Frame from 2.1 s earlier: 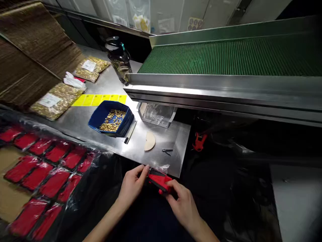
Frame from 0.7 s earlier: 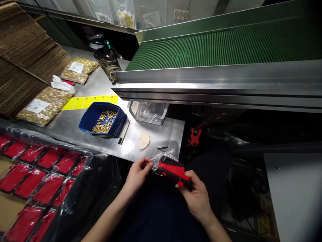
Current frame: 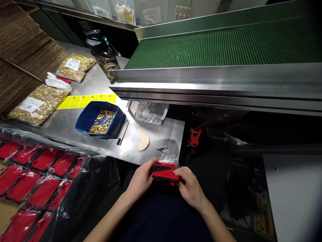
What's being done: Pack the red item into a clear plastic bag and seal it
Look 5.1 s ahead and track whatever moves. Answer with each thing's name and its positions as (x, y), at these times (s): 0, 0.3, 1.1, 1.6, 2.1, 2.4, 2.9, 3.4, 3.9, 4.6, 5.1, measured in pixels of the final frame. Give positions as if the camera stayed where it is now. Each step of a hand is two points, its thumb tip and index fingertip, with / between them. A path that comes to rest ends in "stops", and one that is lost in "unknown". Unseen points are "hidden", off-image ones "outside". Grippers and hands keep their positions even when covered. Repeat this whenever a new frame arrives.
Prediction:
red and black plastic housing: (166, 173) (180, 173) (172, 169) (176, 171) (178, 168) (175, 169) (165, 172) (163, 168) (162, 169) (164, 168) (165, 172)
clear plastic bag: (165, 162) (162, 172) (169, 160) (174, 158) (174, 158) (171, 164) (161, 167) (159, 164) (160, 165) (163, 172) (162, 176)
left hand: (156, 172)/(160, 165) (156, 162)/(152, 173) (158, 163)/(154, 172) (160, 171)/(165, 170) (166, 175)/(171, 173) (171, 187)/(176, 185) (156, 170)/(154, 172) (151, 169)/(151, 173) (151, 171)/(152, 172) (148, 178)/(147, 168) (145, 181)/(148, 168)
right hand: (177, 178)/(173, 180) (186, 180)/(187, 179) (184, 183)/(175, 179) (183, 182)/(179, 180) (180, 180)/(181, 178) (178, 182)/(178, 180) (172, 182)/(165, 181) (174, 174)/(168, 164) (172, 161)/(174, 170) (183, 170)/(183, 178) (185, 171)/(184, 179)

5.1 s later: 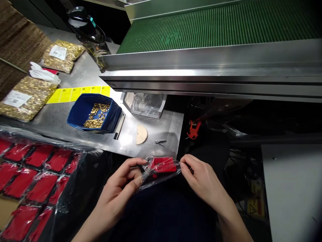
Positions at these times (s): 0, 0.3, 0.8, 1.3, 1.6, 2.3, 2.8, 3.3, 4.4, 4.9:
red and black plastic housing: (163, 166) (167, 158) (163, 157) (168, 156) (165, 154) (167, 164) (163, 164) (165, 157) stops
clear plastic bag: (160, 170) (165, 162) (162, 161) (168, 160) (165, 158) (166, 165) (166, 167) (165, 160) (165, 157) (164, 157)
left hand: (142, 175)/(145, 163) (147, 166)/(150, 156) (153, 166)/(152, 153) (161, 153)/(160, 156) (155, 154)/(156, 154) (151, 164)/(157, 166) (148, 167)/(157, 159) (151, 166)/(160, 162) (162, 152)/(164, 140) (165, 163)/(164, 148)
right hand: (184, 164)/(183, 172) (186, 157)/(184, 162) (174, 159)/(174, 152) (171, 155)/(174, 142) (178, 151)/(177, 146) (184, 161)/(176, 160) (186, 162)/(176, 160) (182, 160)/(176, 157) (169, 150)/(163, 150) (167, 150)/(165, 153)

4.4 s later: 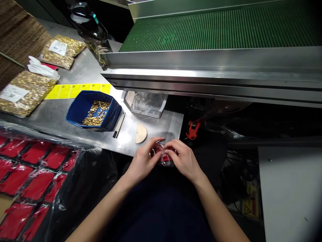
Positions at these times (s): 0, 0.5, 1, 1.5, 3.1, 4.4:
red and black plastic housing: (165, 157) (163, 157) (164, 161) (162, 160) (145, 185) (157, 201)
clear plastic bag: (165, 156) (163, 156) (164, 158) (162, 158) (142, 188) (156, 202)
left hand: (162, 152)/(163, 140) (165, 162)/(164, 147) (161, 151)/(163, 151) (168, 176)/(165, 150) unknown
right hand: (169, 150)/(163, 150) (167, 150)/(164, 152) (166, 153)/(163, 157) (163, 154)/(164, 156) (164, 186)/(163, 190) (168, 181)/(163, 183)

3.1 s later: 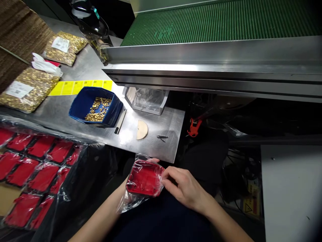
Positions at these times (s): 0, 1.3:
red and black plastic housing: (145, 179) (156, 195)
clear plastic bag: (142, 182) (155, 195)
right hand: (163, 181)/(162, 185) (167, 176)/(162, 177)

